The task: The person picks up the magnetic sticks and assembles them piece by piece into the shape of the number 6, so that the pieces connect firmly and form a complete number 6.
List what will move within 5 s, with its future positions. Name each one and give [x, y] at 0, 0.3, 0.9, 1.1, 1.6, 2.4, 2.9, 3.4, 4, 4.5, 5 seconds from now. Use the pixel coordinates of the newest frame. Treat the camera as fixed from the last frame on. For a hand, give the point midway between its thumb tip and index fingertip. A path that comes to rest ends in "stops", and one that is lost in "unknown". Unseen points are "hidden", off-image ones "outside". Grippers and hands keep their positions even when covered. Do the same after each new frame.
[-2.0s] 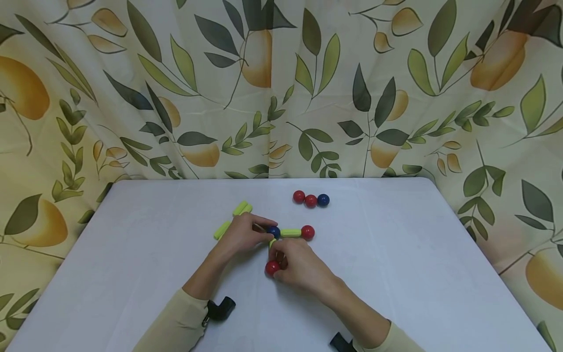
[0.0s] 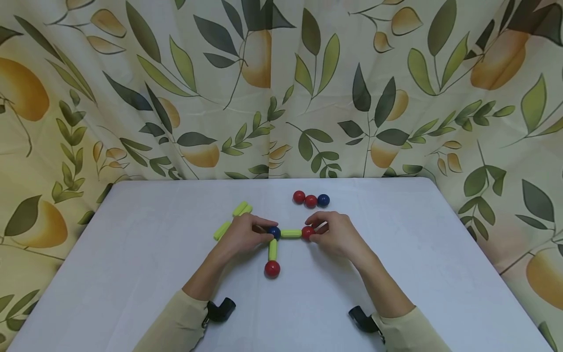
yellow-green magnetic stick: hidden hidden hidden hidden hidden [228, 235] [233, 237] [234, 240] [245, 243] [257, 263] [266, 286]
left hand: [285, 232] [285, 231] [285, 232] [283, 231] [260, 220] [240, 230] [246, 237] [245, 241] [259, 241] [271, 259] [280, 281]

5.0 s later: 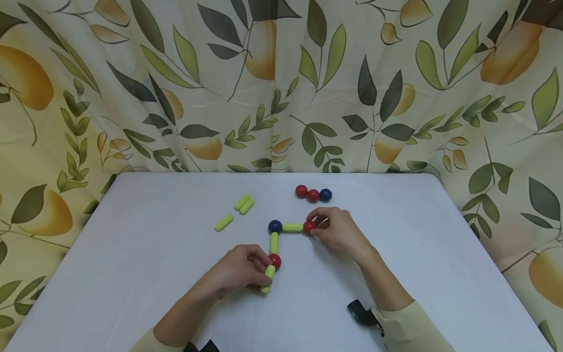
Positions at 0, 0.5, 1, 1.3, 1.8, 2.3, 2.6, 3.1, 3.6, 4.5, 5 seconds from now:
left hand: [282, 274] [283, 278] [283, 279] [284, 279] [283, 277] [283, 276] [282, 274] [276, 255] [279, 231] [286, 226] [287, 225]

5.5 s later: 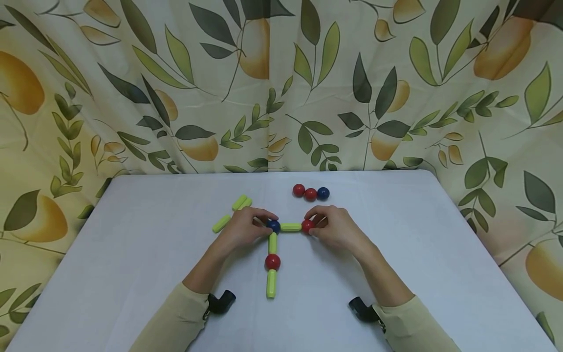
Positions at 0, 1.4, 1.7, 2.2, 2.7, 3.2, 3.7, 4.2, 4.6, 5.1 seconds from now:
blue magnetic ball: [323, 194] [323, 193] [323, 196] [325, 199] [327, 203] [331, 213] [322, 238] [304, 262] [295, 277] [284, 301]
right hand: [316, 226] [331, 192] [333, 194] [334, 197] [335, 201] [338, 211] [329, 239] [311, 263] [302, 278] [294, 301]

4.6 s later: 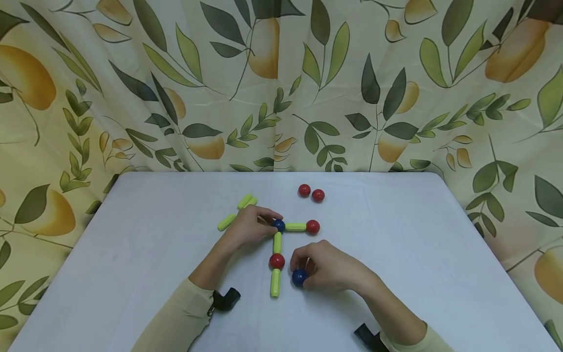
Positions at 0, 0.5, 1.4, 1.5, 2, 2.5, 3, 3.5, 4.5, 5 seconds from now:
blue magnetic ball: [300, 278] [289, 301] [277, 307] stops
right hand: [306, 278] [299, 301] [284, 306] [283, 306] [282, 305] [282, 304] [283, 304] [290, 286] [322, 223] [322, 225]

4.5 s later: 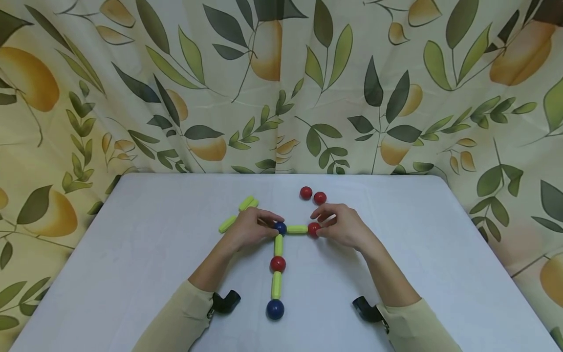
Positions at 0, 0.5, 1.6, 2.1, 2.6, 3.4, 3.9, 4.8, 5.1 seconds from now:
yellow-green magnetic stick: [227, 224] [227, 224] [227, 224] [227, 224] [229, 223] [231, 223] [241, 223] [271, 233] [284, 240]
left hand: [290, 227] [290, 227] [283, 219] [251, 210] [240, 224] [240, 223] [249, 224] [283, 234] [298, 241]

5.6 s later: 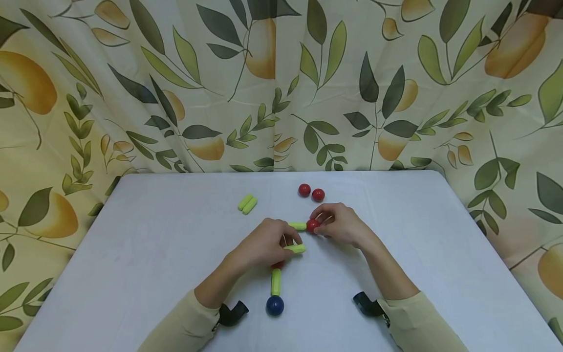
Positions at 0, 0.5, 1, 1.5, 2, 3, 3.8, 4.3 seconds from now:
yellow-green magnetic stick: [295, 249] [297, 255] [299, 260] stops
left hand: [308, 249] [310, 255] [313, 261] [309, 262] [310, 262] [310, 262] [291, 231] [265, 207]

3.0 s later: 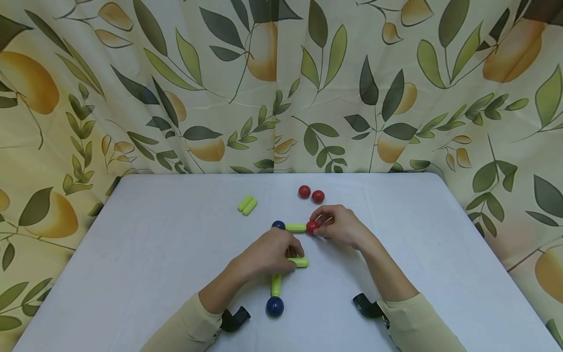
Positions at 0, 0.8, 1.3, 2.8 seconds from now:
left hand: [310, 263] [291, 232] [265, 208] [263, 210]

